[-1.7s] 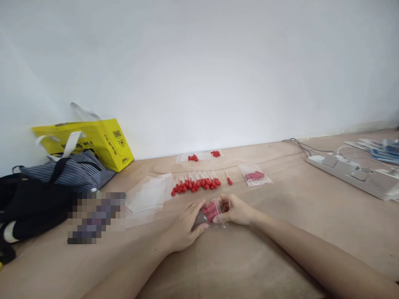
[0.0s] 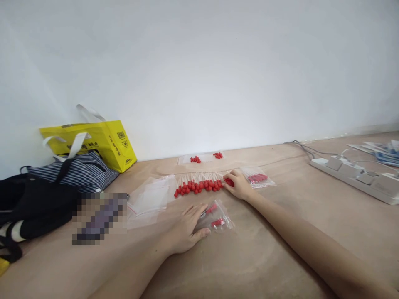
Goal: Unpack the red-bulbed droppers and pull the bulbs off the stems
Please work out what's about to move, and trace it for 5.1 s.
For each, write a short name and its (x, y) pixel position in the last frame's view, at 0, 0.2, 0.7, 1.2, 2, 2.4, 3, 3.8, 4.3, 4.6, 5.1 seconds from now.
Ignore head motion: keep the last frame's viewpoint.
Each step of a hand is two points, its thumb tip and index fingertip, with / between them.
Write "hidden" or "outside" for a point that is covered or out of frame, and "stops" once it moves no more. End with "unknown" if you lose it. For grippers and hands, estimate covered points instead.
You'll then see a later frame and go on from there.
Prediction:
clear zip bag: (213, 218) (213, 218) (212, 219) (210, 220) (212, 221) (211, 222) (206, 227) (207, 226) (152, 197) (155, 195) (152, 200)
clear zip bag: (257, 177) (257, 177) (257, 177) (257, 177) (257, 177) (257, 177) (257, 177) (257, 177) (257, 177) (255, 177) (232, 184)
bunch of red-bulbed droppers: (213, 222) (213, 222) (213, 222) (213, 222) (227, 210) (243, 171) (227, 178) (230, 180) stops
left hand: (209, 231)/(210, 206) (209, 230)/(209, 206) (207, 230)/(210, 207) (206, 230)/(211, 213) (205, 230)/(209, 210) (200, 215)/(201, 205) (196, 221)/(195, 217) (197, 216)/(192, 216) (144, 197)/(144, 193) (166, 195)/(166, 192) (185, 203)/(187, 199)
right hand: (224, 185)/(223, 181) (223, 182)/(224, 180) (232, 184)/(230, 185) (220, 226)/(213, 214) (231, 214)/(227, 209) (247, 173)/(247, 171) (226, 181)/(225, 177) (214, 196)/(218, 203) (260, 175)/(271, 177) (261, 176)/(267, 182) (246, 174)/(249, 179)

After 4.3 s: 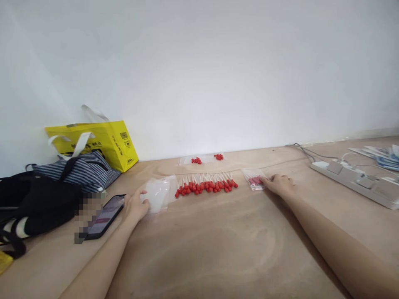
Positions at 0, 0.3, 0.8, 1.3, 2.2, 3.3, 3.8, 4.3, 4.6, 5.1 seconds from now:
clear zip bag: (256, 179) (256, 178) (233, 184) (204, 228) (205, 231) (204, 230) (203, 233) (204, 233) (207, 231) (214, 221)
left hand: (146, 196)/(146, 192) (168, 194)/(168, 192) (186, 203)/(188, 199) (204, 235)/(209, 209) (210, 214)/(215, 208) (213, 208)/(214, 216) (212, 210)/(215, 214) (214, 210)/(213, 218) (212, 207)/(215, 213) (209, 239)/(211, 208)
right hand: (260, 177)/(272, 179) (262, 177)/(267, 184) (247, 175)/(250, 180) (214, 209)/(216, 201) (214, 220)/(218, 202) (214, 217)/(217, 202) (210, 213)/(219, 221) (213, 211)/(221, 216) (217, 209)/(221, 214) (223, 215)/(222, 214)

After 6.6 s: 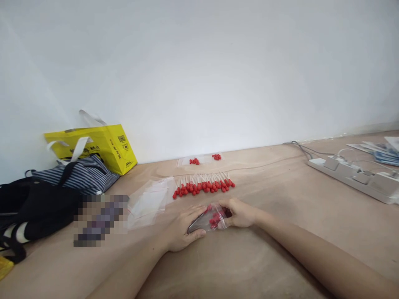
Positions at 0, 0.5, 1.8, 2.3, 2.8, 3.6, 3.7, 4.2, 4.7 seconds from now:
bunch of red-bulbed droppers: (212, 216) (216, 208) (243, 177) (235, 180) stops
right hand: (219, 228)/(216, 218) (218, 214)/(213, 208) (241, 176)/(242, 178) (235, 181)/(234, 182) (240, 179)/(239, 177) (239, 182)/(238, 181) (238, 182)/(238, 181) (223, 205)/(221, 206) unknown

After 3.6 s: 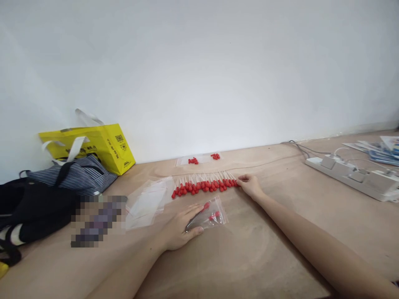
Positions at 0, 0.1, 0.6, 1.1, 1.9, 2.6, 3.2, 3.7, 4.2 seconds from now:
bunch of red-bulbed droppers: (209, 217) (209, 217) (209, 217) (210, 216) (210, 216) (240, 173) (234, 178) stops
right hand: (237, 181)/(237, 180) (237, 181)/(237, 181) (222, 204)/(220, 206) unknown

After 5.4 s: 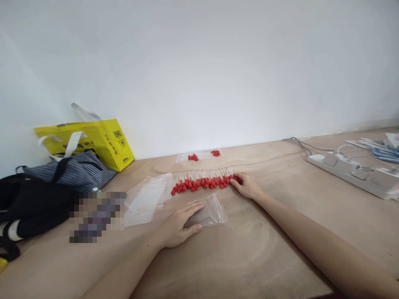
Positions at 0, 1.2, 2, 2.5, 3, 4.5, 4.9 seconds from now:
clear zip bag: (207, 213) (201, 215) (197, 231) (178, 196) (150, 197) (145, 210) (145, 210)
left hand: (201, 227)/(204, 206) (196, 213)/(196, 201) (197, 216)/(196, 214) (171, 193)/(167, 186) (143, 193)/(137, 185) (204, 218)/(207, 203) (204, 217)/(207, 203)
right hand: (232, 180)/(232, 177) (215, 213)/(207, 208) (213, 225)/(204, 216) (213, 224)/(204, 209) (213, 224)/(204, 211) (217, 205)/(213, 201) (238, 181)/(238, 177)

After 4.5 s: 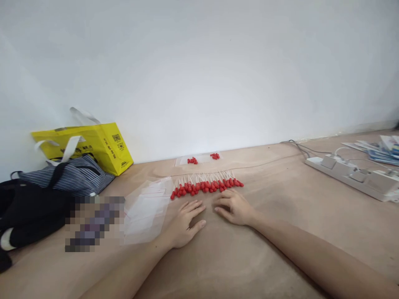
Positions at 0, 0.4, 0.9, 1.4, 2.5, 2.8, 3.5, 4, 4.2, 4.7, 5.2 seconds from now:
red dropper bulb: hidden hidden (239, 184) (202, 201) (205, 206) (205, 207) (194, 203) (186, 203) stops
clear dropper stem: hidden hidden (233, 176) (207, 190) (212, 206) (213, 206) (215, 198) (215, 196) (216, 196) (217, 199) (218, 201)
red-bulbed dropper: hidden hidden hidden hidden hidden hidden (172, 192) (172, 192) (172, 192) (172, 189) (174, 177)
left hand: (205, 223)/(207, 208) (204, 222)/(207, 208) (204, 219)/(208, 208) (204, 204)/(207, 202) (201, 206)/(206, 205) (201, 206)/(207, 206) (191, 203)/(194, 204) (185, 204)/(189, 200) (189, 205)/(187, 204) (179, 190)/(176, 193) (176, 190)/(174, 194)
right hand: (218, 209)/(214, 205) (238, 184)/(238, 180) (235, 182)/(234, 184) (210, 210)/(207, 207) (213, 203)/(212, 208) (213, 204)/(213, 207) (222, 199)/(216, 199) (222, 198)/(214, 196) (220, 199)/(216, 203) (219, 196)/(216, 198) (224, 192)/(221, 192)

